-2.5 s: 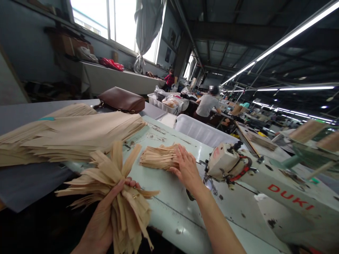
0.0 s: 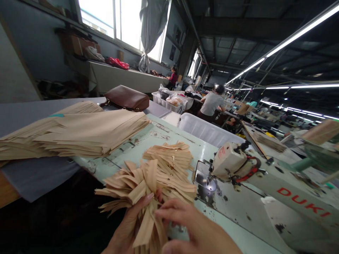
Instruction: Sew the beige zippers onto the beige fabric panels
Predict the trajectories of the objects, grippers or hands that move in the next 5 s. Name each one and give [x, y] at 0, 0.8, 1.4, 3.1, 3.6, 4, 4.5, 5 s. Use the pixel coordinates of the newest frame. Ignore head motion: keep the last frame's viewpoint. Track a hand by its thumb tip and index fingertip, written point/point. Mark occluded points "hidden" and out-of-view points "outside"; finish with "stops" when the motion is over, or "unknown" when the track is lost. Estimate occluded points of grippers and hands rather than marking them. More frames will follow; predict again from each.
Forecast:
left hand: [154, 197]/[157, 190] [159, 195]/[156, 186] [156, 196]/[159, 191] [154, 197]/[157, 198] unknown
right hand: [160, 221]/[157, 203] [179, 175]/[178, 185] [171, 186]/[171, 199] [162, 217]/[155, 210] [175, 187]/[174, 179] [178, 181]/[175, 182] [177, 185]/[176, 187] [167, 202]/[159, 201]

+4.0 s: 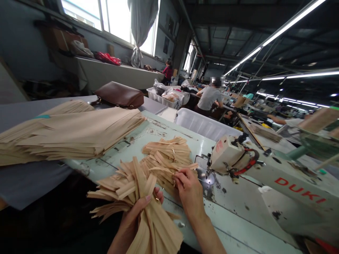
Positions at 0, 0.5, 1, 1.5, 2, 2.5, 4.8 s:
left hand: [151, 192]/[152, 185] [154, 197]/[154, 186] [150, 196]/[149, 186] [149, 194]/[149, 192] [150, 194]/[151, 190] [153, 196]/[148, 183] [156, 196]/[154, 196]
right hand: [177, 177]/[173, 178] [176, 182]/[175, 184] [166, 199]/[158, 199] [173, 192]/[172, 193] [174, 181]/[174, 193] [162, 197]/[160, 208] [181, 191]/[175, 186]

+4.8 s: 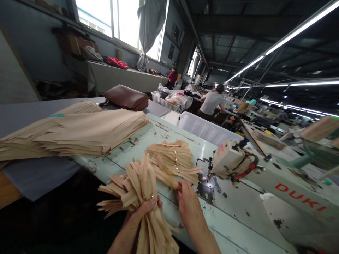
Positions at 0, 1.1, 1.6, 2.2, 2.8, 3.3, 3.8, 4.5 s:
large bundle of beige zippers: [142, 198] outside outside hidden hidden hidden hidden hidden
smaller bundle of beige zippers: hidden hidden hidden hidden hidden [168, 182] [161, 189] [156, 195]
left hand: [158, 196]/[155, 196] outside outside [210, 240]/[210, 241] [172, 187]/[175, 189] [176, 181]/[179, 183] [167, 185]/[171, 187] [165, 187]/[167, 187]
right hand: [182, 193]/[175, 188] outside outside [215, 209]/[208, 204] [190, 168]/[190, 174] [192, 175]/[189, 184] [184, 178]/[182, 181] [184, 180]/[183, 187]

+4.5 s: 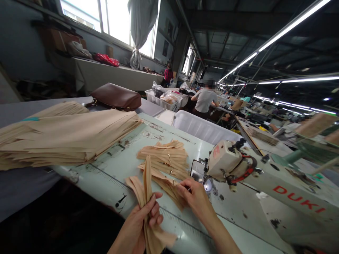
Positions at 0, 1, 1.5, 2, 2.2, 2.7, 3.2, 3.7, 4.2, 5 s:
smaller bundle of beige zippers: [147, 206] [144, 204] [147, 204] [145, 205] [135, 208] [145, 212] [139, 212] [139, 213] [136, 209] [137, 210]
left hand: [158, 196]/[160, 195] [153, 194]/[156, 195] [158, 193]/[162, 194] [151, 196]/[155, 193] [147, 199]/[149, 199] [159, 208]/[160, 205] [151, 203]/[153, 204] [153, 204]/[153, 197] [146, 197]/[147, 201] [150, 198]/[160, 195]
right hand: [179, 185]/[178, 193] [177, 188]/[177, 190] [173, 194]/[178, 196] [169, 206]/[172, 207] [174, 200]/[172, 205] [171, 203]/[167, 207] [181, 179]/[179, 182] [170, 189]/[168, 194] [181, 174]/[178, 175] [176, 198]/[173, 197]

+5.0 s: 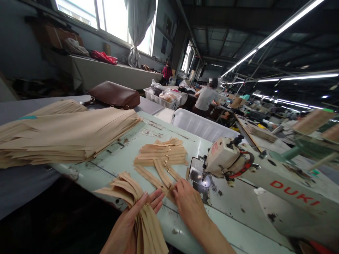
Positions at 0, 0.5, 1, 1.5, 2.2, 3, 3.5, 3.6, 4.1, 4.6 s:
smaller bundle of beige zippers: [138, 205] [135, 202] [136, 200] [138, 206] [140, 209] [137, 214] [143, 214] [147, 214] [145, 208] [134, 213]
flat pile of beige zippers: [163, 153] [163, 153] [164, 160] [168, 171] stops
left hand: [150, 194]/[160, 191] [150, 195]/[151, 189] [152, 195]/[156, 190] [152, 200]/[152, 202] [155, 200]/[157, 199] [153, 206]/[157, 210] [161, 206]/[161, 210] [164, 205]/[167, 204] [160, 206]/[161, 208] [151, 206]/[152, 200]
right hand: [176, 194]/[173, 193] [160, 191]/[158, 190] [160, 171]/[169, 157] [178, 188]/[175, 187] [165, 217]/[164, 224] [173, 209]/[171, 210] [180, 196]/[176, 198] [181, 195]/[177, 198] [168, 220]/[163, 218] [178, 187]/[177, 193]

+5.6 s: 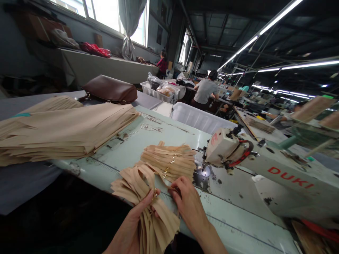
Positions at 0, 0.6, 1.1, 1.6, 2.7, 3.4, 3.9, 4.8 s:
smaller bundle of beige zippers: [147, 202] [146, 202] [137, 201] [144, 200] [141, 203] [144, 202] [141, 203] [141, 203]
left hand: [157, 195]/[161, 192] [161, 196]/[163, 191] [152, 195]/[152, 189] [161, 195]/[163, 189] [156, 194]/[154, 186] [161, 193]/[165, 190] [158, 198]/[159, 196] [160, 197]/[163, 192]
right hand: [176, 192]/[173, 192] [182, 196]/[172, 191] [178, 183]/[177, 181] [179, 187]/[176, 188] [181, 174]/[177, 174] [182, 182]/[178, 188] [174, 194]/[172, 195] [169, 201]/[168, 204]

